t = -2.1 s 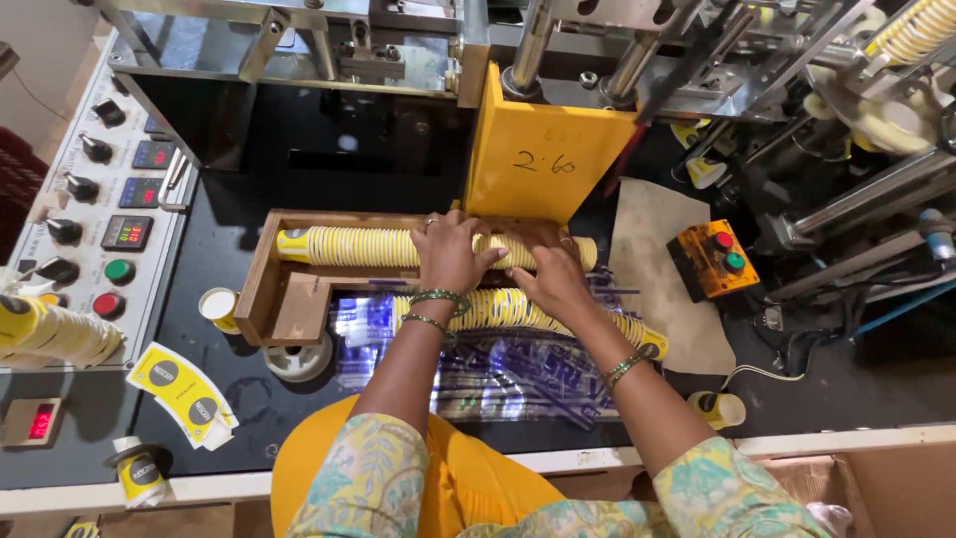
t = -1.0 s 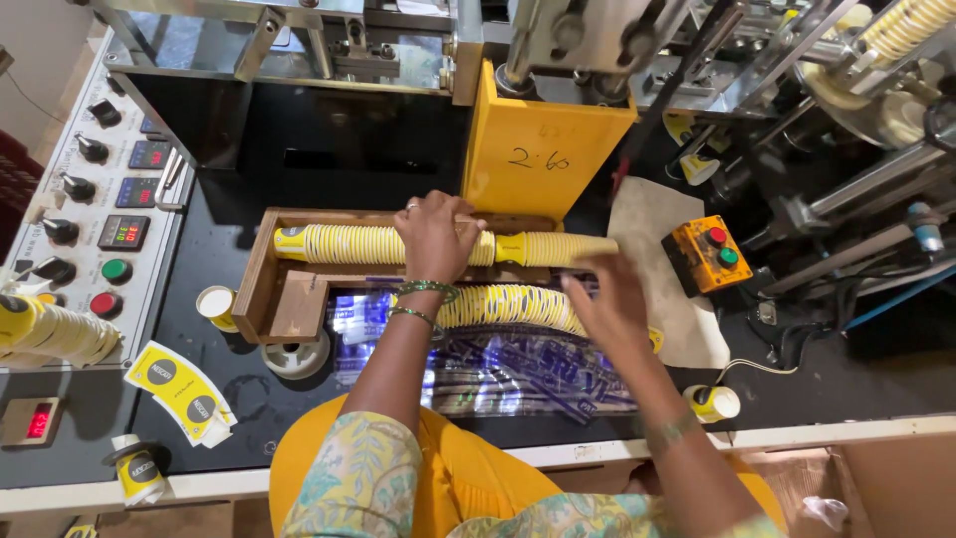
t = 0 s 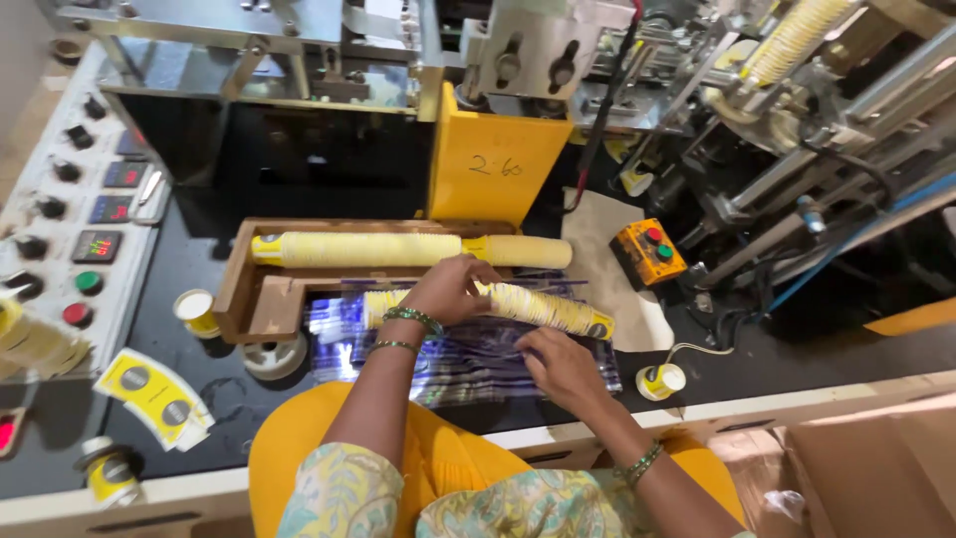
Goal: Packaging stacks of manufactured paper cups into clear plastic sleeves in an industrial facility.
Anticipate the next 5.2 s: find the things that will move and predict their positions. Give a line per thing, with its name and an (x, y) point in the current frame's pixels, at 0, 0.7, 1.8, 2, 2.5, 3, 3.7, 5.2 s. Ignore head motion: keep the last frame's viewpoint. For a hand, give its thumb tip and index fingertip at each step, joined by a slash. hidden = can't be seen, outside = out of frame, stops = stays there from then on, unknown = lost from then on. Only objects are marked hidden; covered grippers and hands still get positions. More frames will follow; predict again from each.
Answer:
clear plastic sleeve with blue print: (485, 344) (543, 270) (547, 365) (551, 365) (558, 349) (556, 353) (552, 366) (544, 330)
left hand: (495, 304)/(492, 281) (448, 254)/(446, 248) (562, 314)/(569, 312) (557, 316)/(558, 313) (569, 333)/(554, 338) (567, 332)/(565, 331) (566, 332)/(553, 335) (525, 305)/(524, 307)
right hand: (526, 359)/(522, 346) (661, 259)/(663, 246) (594, 292)/(586, 275) (588, 306)/(577, 295) (570, 318)/(566, 290) (572, 315)/(571, 289) (575, 309)/(572, 300) (545, 354)/(547, 362)

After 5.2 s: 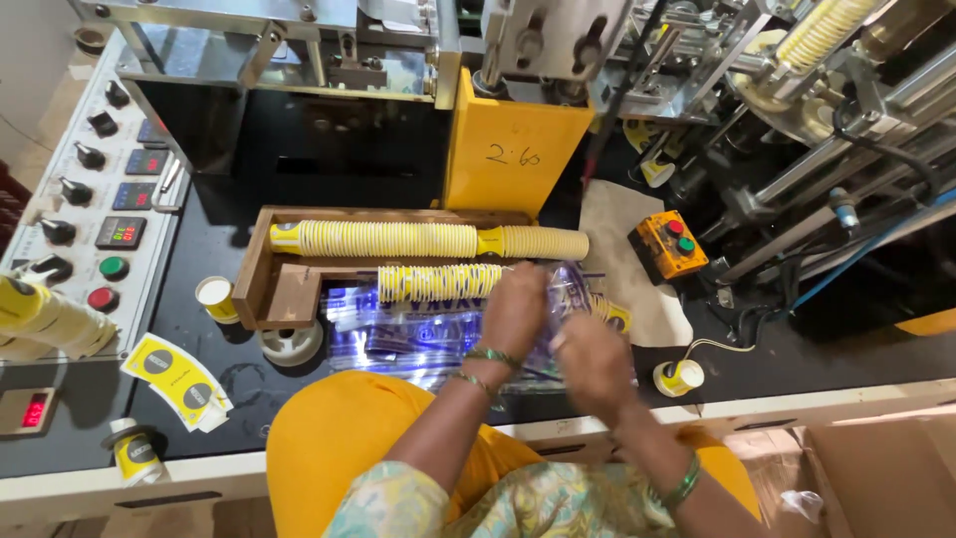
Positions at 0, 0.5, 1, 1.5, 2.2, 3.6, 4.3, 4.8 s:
long stack of yellow paper cups: (373, 239) (373, 239) (377, 230) (473, 252) (603, 510) (591, 513) (588, 521) (589, 522)
clear plastic sleeve with blue print: (565, 306) (394, 294) (337, 283) (346, 268) (510, 374) (495, 401) stops
left hand: (545, 281)/(544, 283) (322, 233)/(307, 237) (307, 243)/(299, 228) (374, 243)/(375, 232) (510, 311)/(518, 316) (486, 322)/(495, 328) (477, 326)/(490, 328) (479, 327)/(492, 331)
right hand: (566, 329)/(567, 338) (527, 249)/(524, 246) (469, 241)/(473, 239) (574, 284)/(586, 264) outside outside outside outside

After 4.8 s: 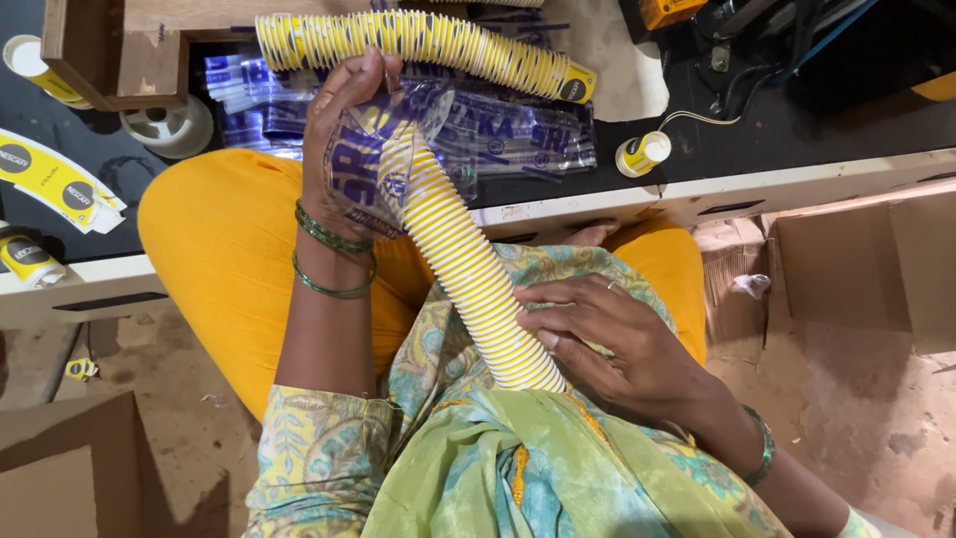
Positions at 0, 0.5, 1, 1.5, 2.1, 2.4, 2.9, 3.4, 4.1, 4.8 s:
long stack of yellow paper cups: (469, 262) (463, 258) (453, 257) (441, 253) (419, 254) (413, 260) (418, 255) (413, 251) (408, 255) (445, 215)
clear plastic sleeve with blue print: (393, 157) (384, 161) (375, 156) (361, 157) (341, 166) (332, 178) (325, 190) (312, 190) (301, 196) (384, 145)
left hand: (361, 56)/(381, 64) (354, 53)/(374, 58) (344, 47)/(370, 55) (327, 41)/(353, 48) (303, 43)/(333, 60) (290, 50)/(316, 70) (284, 52)/(311, 74) (257, 49)/(291, 78) (245, 50)/(277, 76) (357, 30)/(374, 35)
right hand: (545, 340)/(522, 311) (531, 319)/(505, 286) (514, 305)/(486, 266) (485, 287)/(462, 248) (461, 260)/(433, 221) (452, 247)/(416, 211) (446, 224)/(409, 185) (433, 202)/(389, 156) (424, 186)/(378, 149) outside

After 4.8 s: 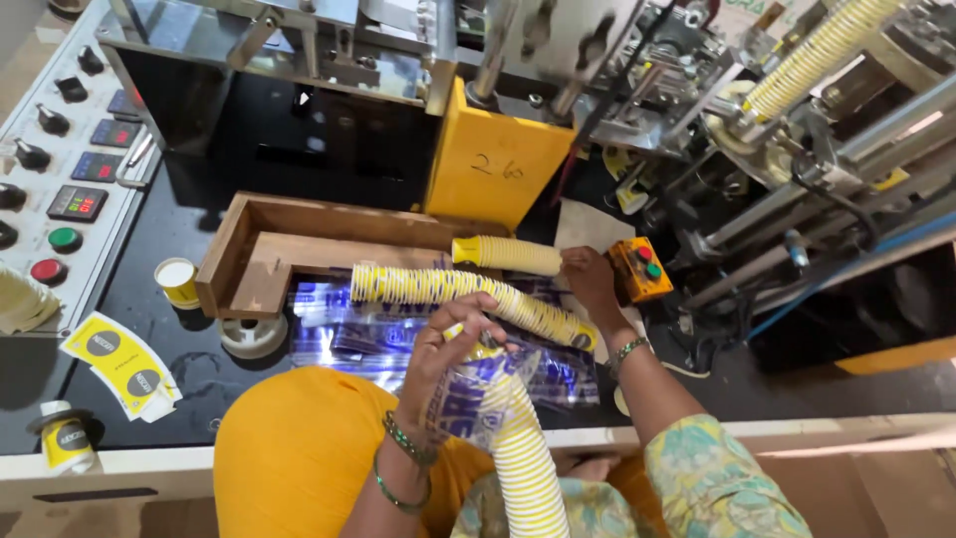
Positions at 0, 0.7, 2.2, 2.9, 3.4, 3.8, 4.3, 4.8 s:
long stack of yellow paper cups: (523, 456) (524, 452) (635, 537) (635, 501) (535, 475) (526, 505) outside outside
clear plastic sleeve with blue print: (481, 396) (489, 393) (609, 434) (678, 322) (535, 475) (526, 505) outside outside
single yellow paper cup: (559, 262) (590, 259) (623, 400) (648, 375) hidden hidden hidden hidden
left hand: (476, 321)/(485, 324) (481, 321)/(494, 324) (636, 316)/(627, 286) (693, 465)/(723, 454) outside outside outside outside/(723, 528)
right hand: (567, 266)/(564, 256) (574, 273)/(594, 254) (645, 426)/(604, 394) (653, 396)/(633, 367) outside outside outside/(678, 514) outside

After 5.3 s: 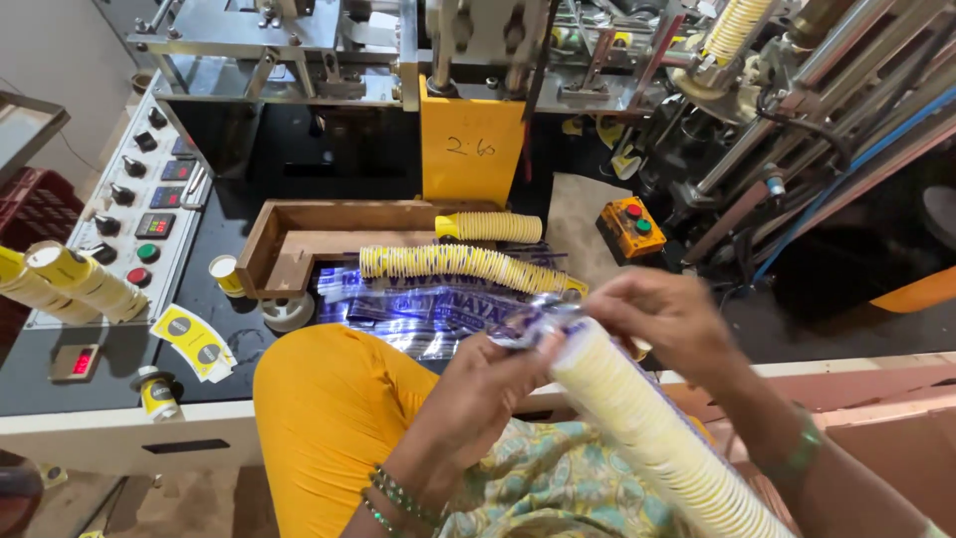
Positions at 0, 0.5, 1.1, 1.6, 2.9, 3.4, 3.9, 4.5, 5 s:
long stack of yellow paper cups: (665, 441) (585, 297) (580, 421) (552, 400) (526, 436) (531, 433) (535, 429) (250, 381) outside
clear plastic sleeve with blue print: (650, 426) (570, 299) (581, 416) (553, 396) (526, 433) (531, 430) (535, 426) (250, 381) outside
left hand: (551, 357)/(562, 333) (532, 316)/(530, 310) (567, 329)/(569, 298) (560, 328)/(562, 312) (536, 341)/(530, 338) (548, 342)/(540, 339) (539, 338)/(540, 327) (306, 448)/(259, 396) outside
right hand: (604, 315)/(593, 312) (543, 342)/(546, 337) (592, 302)/(582, 285) (575, 313)/(571, 276) (553, 337)/(546, 317) (569, 328)/(559, 316) (556, 314)/(553, 309) unknown

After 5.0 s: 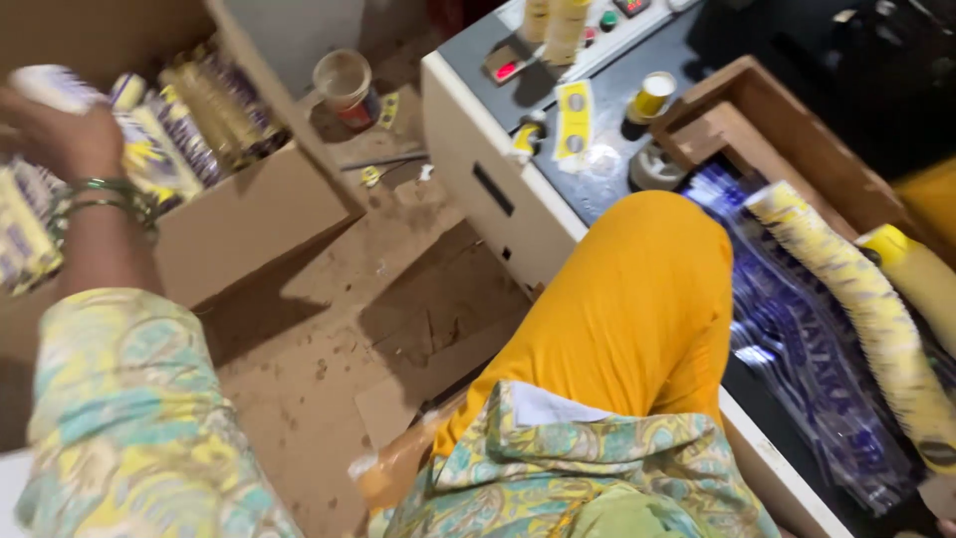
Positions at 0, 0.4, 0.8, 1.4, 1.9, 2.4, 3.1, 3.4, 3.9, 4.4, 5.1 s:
short stack of yellow paper cups: (914, 276) (914, 276) (942, 299) (803, 94) (804, 108) (804, 99) (788, 119) (779, 118) (770, 121) (759, 110) (760, 113)
left hand: (109, 109)/(27, 97) (750, 87)/(760, 49) (914, 185)/(892, 145) outside outside outside (905, 29)/(898, 22) (946, 110)/(947, 102) (947, 180)/outside (954, 215)/outside (952, 228)/outside

